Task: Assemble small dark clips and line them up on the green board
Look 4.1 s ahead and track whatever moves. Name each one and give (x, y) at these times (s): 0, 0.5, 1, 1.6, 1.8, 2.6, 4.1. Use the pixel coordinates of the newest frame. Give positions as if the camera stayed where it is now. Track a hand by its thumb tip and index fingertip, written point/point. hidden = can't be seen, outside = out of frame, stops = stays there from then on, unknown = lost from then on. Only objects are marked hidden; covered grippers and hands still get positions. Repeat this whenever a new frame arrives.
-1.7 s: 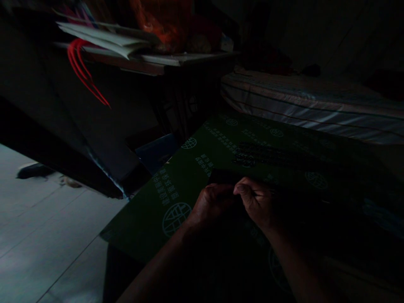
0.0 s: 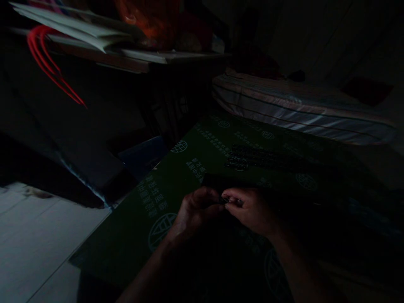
small black keycap: (225, 200) (245, 180) (252, 171) (252, 168) (252, 169) (252, 168) hidden
left hand: (224, 208)/(221, 201) (221, 203)/(222, 199) (221, 205)/(223, 204) (221, 205)/(223, 205) (222, 205)/(223, 205) (221, 205)/(223, 206) (229, 209)/(238, 201)
right hand: (229, 205)/(219, 200) (244, 186)/(239, 181) (251, 176)/(249, 172) (251, 173)/(248, 168) (251, 173)/(248, 168) (251, 173)/(249, 167) (248, 204)/(247, 207)

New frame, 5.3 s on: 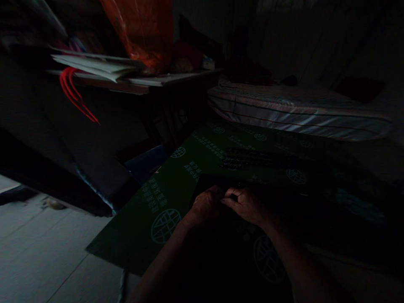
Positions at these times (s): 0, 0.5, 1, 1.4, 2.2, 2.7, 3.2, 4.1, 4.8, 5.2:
small black keycap: hidden hidden hidden hidden (223, 192) (221, 193) (248, 175) (249, 169) stops
wire keycap puller: hidden hidden hidden hidden (234, 194) (233, 195) (258, 172) (260, 165) stops
left hand: (223, 204)/(224, 202) (225, 205)/(226, 205) (223, 202)/(226, 199) (222, 197)/(224, 195) (224, 195)/(224, 192) (223, 194)/(222, 196) (222, 194)/(224, 194) (223, 199)/(225, 197) stops
right hand: (222, 201)/(223, 203) (225, 193)/(228, 200) (229, 188)/(227, 197) (234, 184)/(224, 189) (227, 197)/(221, 194) (225, 197)/(222, 196) (248, 178)/(244, 176) (250, 171)/(246, 168) stops

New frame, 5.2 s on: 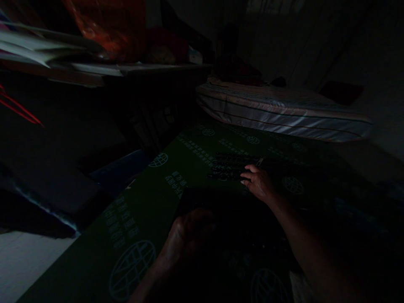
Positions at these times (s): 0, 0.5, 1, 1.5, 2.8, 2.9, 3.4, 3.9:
left hand: (213, 226)/(215, 221) (213, 224)/(216, 221) (214, 227)/(218, 223) (214, 227)/(218, 225) (223, 232)/(226, 228) (225, 232)/(228, 227) (226, 229)/(226, 232) (227, 232)/(229, 232)
right hand: (243, 181)/(240, 177) (244, 179)/(240, 174) (252, 199)/(240, 196) (230, 217)/(227, 221) (218, 224)/(219, 236) (219, 222)/(216, 233) (230, 210)/(229, 230) (239, 203)/(230, 225)

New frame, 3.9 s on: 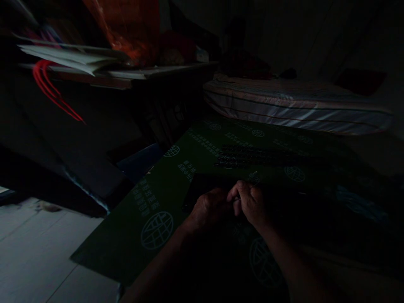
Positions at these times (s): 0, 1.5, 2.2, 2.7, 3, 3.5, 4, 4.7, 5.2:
small black keycap: hidden (225, 197) (228, 190) (254, 172) (252, 170) (251, 169) (251, 168) (251, 167) hidden
wire keycap puller: hidden (236, 201) (241, 195) (262, 169) (260, 168) (259, 168) (259, 168) (259, 167) hidden
left hand: (229, 207)/(231, 207) (226, 199)/(220, 196) (224, 196)/(224, 192) (225, 200)/(226, 200) stops
right hand: (238, 181)/(231, 200) (227, 198)/(221, 197) (233, 192)/(228, 192) (254, 172)/(252, 171) (253, 171)/(250, 170) (252, 170)/(249, 169) (252, 170)/(249, 168) (252, 170)/(249, 167) (263, 176)/(259, 173)

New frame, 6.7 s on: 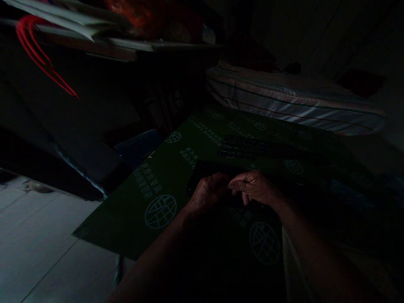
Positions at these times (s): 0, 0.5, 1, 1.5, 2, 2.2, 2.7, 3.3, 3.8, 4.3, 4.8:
small black keycap: hidden hidden hidden hidden hidden hidden (235, 180) (233, 177) (230, 178) (229, 178) (255, 165)
wire keycap puller: hidden hidden hidden hidden hidden hidden hidden hidden (248, 195) (241, 196) (270, 172)
left hand: (227, 188)/(230, 186) (230, 192)/(233, 189) (236, 191)/(232, 193) (233, 192)/(233, 194) (238, 190)/(235, 193) (237, 192)/(237, 193) (236, 186)/(235, 183) (234, 182)/(232, 178) stops
right hand: (228, 184)/(228, 192) (230, 182)/(232, 192) (232, 177)/(235, 190) (232, 179)/(235, 194) (242, 171)/(243, 189) (239, 174)/(240, 190) (242, 172)/(236, 172) (243, 176)/(229, 174) (235, 182)/(230, 183) (234, 184)/(229, 183) (255, 167)/(251, 163)

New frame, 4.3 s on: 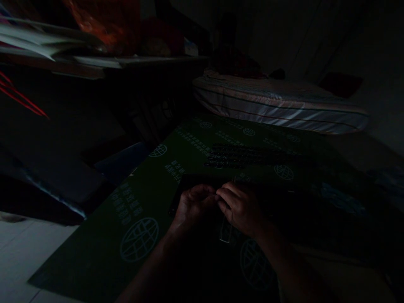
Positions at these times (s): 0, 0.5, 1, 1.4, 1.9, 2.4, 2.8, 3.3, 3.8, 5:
small black keycap: (216, 195) (245, 176) (249, 172) (249, 170) (248, 168) (247, 168) (248, 168) (248, 168) hidden hidden
wire keycap puller: (230, 214) (260, 183) (260, 173) (260, 172) (259, 171) (259, 172) (259, 172) (259, 171) hidden hidden
left hand: (219, 197)/(216, 196) (219, 198)/(218, 195) (220, 200)/(220, 198) (220, 202)/(221, 199) (220, 202)/(221, 199) (219, 202)/(221, 199) (220, 202)/(222, 200) (220, 202)/(221, 199) (221, 203)/(223, 200) (221, 204)/(224, 202)
right hand: (221, 201)/(216, 200) (245, 179)/(240, 175) (250, 174)/(246, 171) (250, 172)/(247, 170) (248, 170)/(245, 167) (248, 170)/(245, 167) (248, 171)/(245, 167) (248, 171)/(246, 167) (262, 174)/(255, 174) (221, 203)/(221, 208)

